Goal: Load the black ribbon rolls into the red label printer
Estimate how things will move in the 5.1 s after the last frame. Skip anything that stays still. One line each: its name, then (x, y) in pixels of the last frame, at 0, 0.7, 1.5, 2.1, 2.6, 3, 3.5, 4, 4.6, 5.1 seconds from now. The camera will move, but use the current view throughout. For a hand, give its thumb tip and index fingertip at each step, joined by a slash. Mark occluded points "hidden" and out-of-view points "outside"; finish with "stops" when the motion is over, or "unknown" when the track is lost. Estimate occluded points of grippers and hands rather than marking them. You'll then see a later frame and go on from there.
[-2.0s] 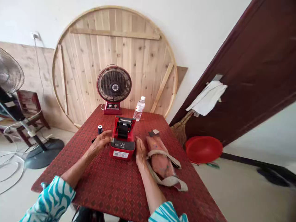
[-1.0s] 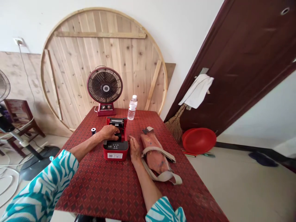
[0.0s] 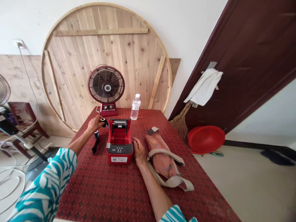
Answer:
black ribbon roll: (97, 134) (97, 134) (102, 140) (111, 145) (115, 136) (120, 137) (119, 140) stops
left hand: (103, 123)/(102, 119) (94, 126)/(94, 122) (101, 138)/(100, 138) (109, 145)/(111, 143) (116, 136)/(119, 131) (119, 138)/(122, 134) (119, 142)/(122, 141) (111, 130)/(112, 128) (108, 125)/(110, 121) (118, 160)/(122, 152)

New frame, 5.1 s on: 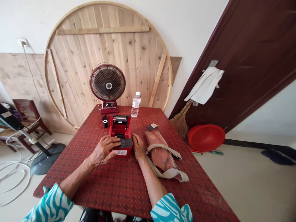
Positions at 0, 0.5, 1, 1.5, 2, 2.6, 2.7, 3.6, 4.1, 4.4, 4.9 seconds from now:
left hand: (118, 153)/(122, 145) (118, 156)/(121, 147) (118, 156)/(120, 147) (113, 149)/(113, 138) (109, 143)/(106, 131) (117, 143)/(107, 130) (116, 144)/(107, 130) (109, 140)/(107, 131) (109, 140)/(106, 131) (108, 139)/(106, 131) (110, 122)/(107, 115)
right hand: (134, 137)/(131, 135) (139, 121)/(137, 118) (135, 135)/(130, 129) (135, 140)/(128, 135) (136, 139)/(133, 132) (135, 140)/(131, 133) (129, 146)/(125, 138) (120, 155)/(115, 147) (134, 145)/(130, 136) (139, 139)/(136, 134) (138, 136)/(134, 133)

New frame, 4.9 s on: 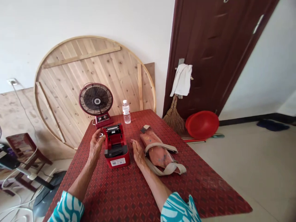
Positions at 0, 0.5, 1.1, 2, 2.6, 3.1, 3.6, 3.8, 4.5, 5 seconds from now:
black ribbon roll: (101, 135) (101, 135) (101, 135) (101, 135) (101, 135) (102, 136) (97, 130) (90, 132) (112, 141) (113, 141)
black ribbon roll: (116, 146) (116, 146) (115, 144) (114, 141) (99, 147) stops
left hand: (104, 136)/(100, 130) (107, 141)/(107, 138) unknown

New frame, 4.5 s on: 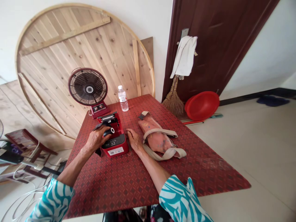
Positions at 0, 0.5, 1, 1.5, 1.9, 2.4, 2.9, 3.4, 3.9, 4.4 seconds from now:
black ribbon roll: (108, 131) (109, 132) (114, 133) (119, 129) (117, 132) (107, 132) (113, 133) (114, 137) stops
left hand: (109, 134)/(110, 129) (109, 134)/(112, 128) (115, 137)/(115, 131) (115, 135)/(114, 130) (116, 134)/(117, 132) (107, 130)/(107, 126) (106, 135)/(110, 136) (111, 141)/(112, 139) (111, 149)/(112, 147) (113, 150)/(112, 148)
right hand: (128, 132)/(124, 131) (128, 133)/(124, 131) (127, 132)/(124, 128) (123, 134)/(122, 129) (123, 135)/(121, 131) (129, 132)/(126, 129) (129, 132)/(126, 130) (129, 133)/(126, 131) (129, 133)/(126, 132) (119, 116)/(119, 112)

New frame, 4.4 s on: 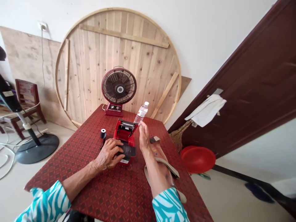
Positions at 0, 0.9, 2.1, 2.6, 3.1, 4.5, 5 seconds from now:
left hand: (123, 156)/(123, 153) (122, 155)/(120, 138) (121, 154)/(118, 141) (118, 150)/(113, 135) (119, 148)/(119, 137) (116, 139)/(115, 136) (116, 141)/(116, 136)
right hand: (141, 128)/(139, 123) (139, 149)/(135, 141) (136, 152)/(132, 144) (138, 152)/(133, 143) (137, 153)/(134, 144) (143, 148)/(139, 139) (143, 148)/(139, 140)

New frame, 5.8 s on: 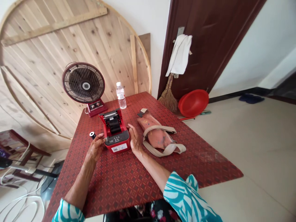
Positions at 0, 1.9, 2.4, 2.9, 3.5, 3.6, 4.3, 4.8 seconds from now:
black ribbon roll: (114, 127) (89, 119) (97, 124) stops
black ribbon roll: (93, 136) (93, 136) (93, 136) (93, 136) (93, 137) (94, 138) (102, 134) (112, 129)
left hand: (105, 140)/(104, 135) (87, 121)/(86, 117) (95, 127)/(95, 122) (92, 130)/(92, 123) (93, 138)/(93, 135) (92, 138)/(95, 134) (97, 134)/(101, 127) (113, 127)/(110, 125)

